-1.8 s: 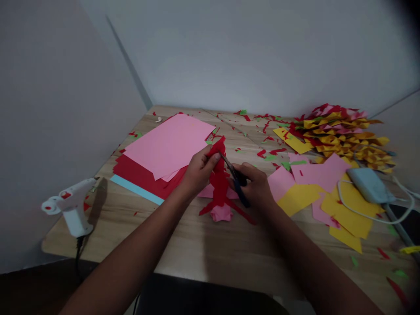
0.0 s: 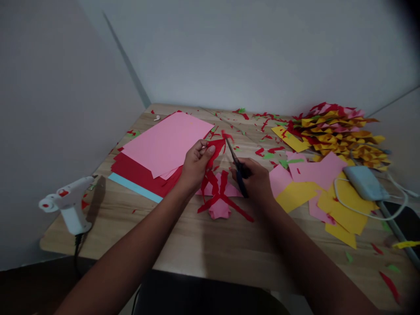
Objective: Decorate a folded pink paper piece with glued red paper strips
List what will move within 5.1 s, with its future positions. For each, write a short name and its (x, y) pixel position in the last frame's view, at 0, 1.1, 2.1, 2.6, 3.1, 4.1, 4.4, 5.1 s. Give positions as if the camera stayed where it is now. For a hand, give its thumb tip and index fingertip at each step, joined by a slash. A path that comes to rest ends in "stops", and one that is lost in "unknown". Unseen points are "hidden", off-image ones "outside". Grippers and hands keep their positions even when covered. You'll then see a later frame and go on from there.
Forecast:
dark-handled scissors: (237, 165) (235, 170) (236, 168) (248, 162) (245, 165) (252, 161) (248, 161) (232, 168)
red paper piece: (215, 151) (213, 161) (211, 160) (221, 168) (222, 171) (220, 154) (220, 159) (203, 147)
left hand: (219, 146)/(208, 151) (220, 148)/(212, 150) (218, 146)/(210, 148) (227, 166)/(229, 158) (230, 173)/(234, 162) (234, 163)/(233, 162) (235, 168)/(230, 153) (215, 145)/(210, 145)
right hand: (233, 171)/(232, 164) (227, 172)/(229, 164) (228, 174)/(231, 167) (231, 170)/(239, 160) (229, 173)/(237, 163) (235, 165)/(242, 157) (232, 169)/(239, 158) (224, 179)/(230, 165)

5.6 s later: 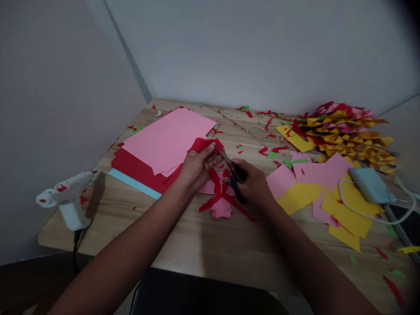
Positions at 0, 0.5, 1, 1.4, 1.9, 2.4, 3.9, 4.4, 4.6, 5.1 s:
dark-handled scissors: (232, 171) (239, 166) (233, 171) (240, 165) (234, 166) (234, 166) (236, 170) (235, 168) (236, 169) (245, 164)
red paper piece: (207, 145) (206, 145) (205, 144) (207, 145) (213, 143) (213, 143) (214, 143) (217, 148) stops
left hand: (216, 144)/(214, 146) (217, 142)/(213, 144) (221, 146)/(216, 145) (218, 143)/(214, 146) (219, 145)/(212, 144) (219, 145)/(212, 142) (211, 153)/(216, 136) (213, 155)/(217, 134) (213, 155)/(211, 138) (213, 154)/(212, 140)
right hand: (225, 179)/(228, 164) (228, 173)/(233, 164) (225, 178)/(228, 167) (230, 172)/(233, 166) (226, 177)/(230, 164) (227, 175)/(230, 168) (226, 179)/(229, 168) (225, 177)/(227, 168) (226, 175)/(228, 172) (235, 168)/(238, 167)

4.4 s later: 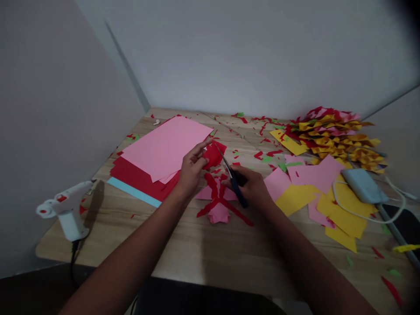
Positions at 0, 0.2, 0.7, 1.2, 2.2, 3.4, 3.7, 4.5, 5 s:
dark-handled scissors: (231, 173) (232, 173) (241, 168) (245, 166) (254, 162) (229, 175) (230, 176) (235, 173) (235, 175)
red paper piece: (213, 154) (213, 152) (212, 154) (209, 154) (212, 154) (202, 142) (210, 150) (209, 153) (206, 151)
red paper offcut strip: hidden hidden (222, 146) (227, 145) (236, 143) stops
left hand: (209, 162)/(213, 141) (209, 161)/(207, 145) (209, 160)/(208, 147) (204, 159)/(204, 148) (215, 153)/(208, 157) (200, 142)/(198, 145) (211, 147)/(207, 150) (211, 148)/(209, 155) (212, 151)/(209, 154)
right hand: (221, 183)/(224, 173) (222, 180)/(225, 177) (232, 173)/(235, 172) unknown

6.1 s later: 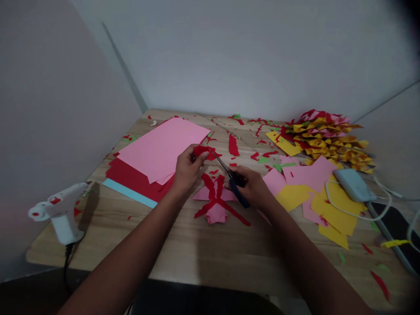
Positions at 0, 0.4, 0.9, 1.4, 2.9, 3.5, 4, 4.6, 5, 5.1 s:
dark-handled scissors: (231, 178) (238, 170) (230, 175) (238, 169) (245, 236) (247, 229) (245, 234) (248, 232) (243, 233) (242, 233)
red paper piece: (205, 152) (206, 154) (205, 153) (206, 153) (218, 220) (222, 209) (223, 214) (220, 211) (221, 214) (221, 215)
left hand: (211, 152)/(207, 153) (210, 152)/(207, 156) (211, 152)/(204, 152) (212, 154)/(204, 151) (216, 210)/(216, 196) (217, 209)/(216, 195) (217, 208)/(217, 194) (219, 205)/(219, 193) unknown
right hand: (224, 185)/(226, 178) (229, 176)/(234, 172) (224, 184)/(227, 170) (230, 175)/(234, 169) (239, 248)/(242, 221) (243, 243)/(247, 216) (240, 245)/(243, 219) (241, 242)/(249, 217) (238, 246)/(243, 220) (238, 246)/(241, 221)

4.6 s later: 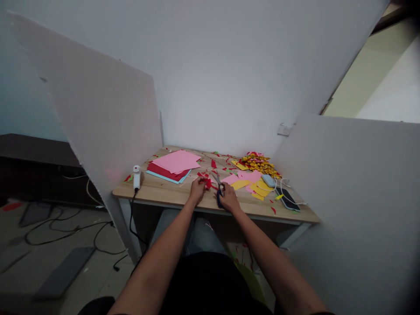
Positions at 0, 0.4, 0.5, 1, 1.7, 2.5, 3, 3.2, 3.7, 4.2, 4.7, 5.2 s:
dark-handled scissors: (219, 189) (217, 190) (216, 190) (219, 188) (219, 189) (216, 191) (217, 187) (219, 186) (219, 214) (218, 234) (220, 236) (219, 243)
red paper piece: (207, 183) (207, 184) (207, 184) (207, 182) (208, 184) (207, 184) (208, 182) (207, 181) (199, 193) (200, 194) (203, 196) (204, 205)
right hand: (216, 192)/(220, 184) (215, 195)/(217, 185) (214, 195)/(216, 186) (216, 193)/(220, 184) (216, 193)/(219, 186) (214, 195)/(216, 186) (216, 193)/(219, 185) (216, 192)/(220, 184) (211, 217)/(211, 213) (215, 248)/(210, 239) (215, 260)/(210, 247) (212, 271)/(209, 253)

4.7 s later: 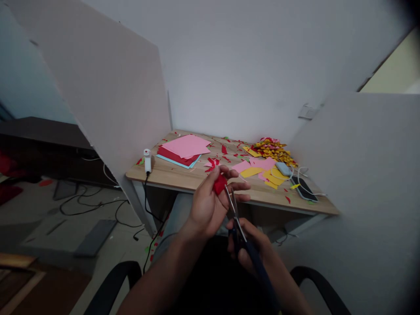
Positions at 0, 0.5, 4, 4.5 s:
dark-handled scissors: (238, 226) (236, 232) (230, 234) (227, 234)
red paper piece: (220, 184) (221, 193) (223, 202) (222, 200)
left hand: (220, 168)/(229, 172) (221, 172)/(232, 178) (218, 173)/(234, 182) (220, 173)/(235, 182)
right hand: (234, 252)/(226, 235) (230, 261)/(225, 241) (228, 262)/(218, 240) (215, 259)/(217, 244)

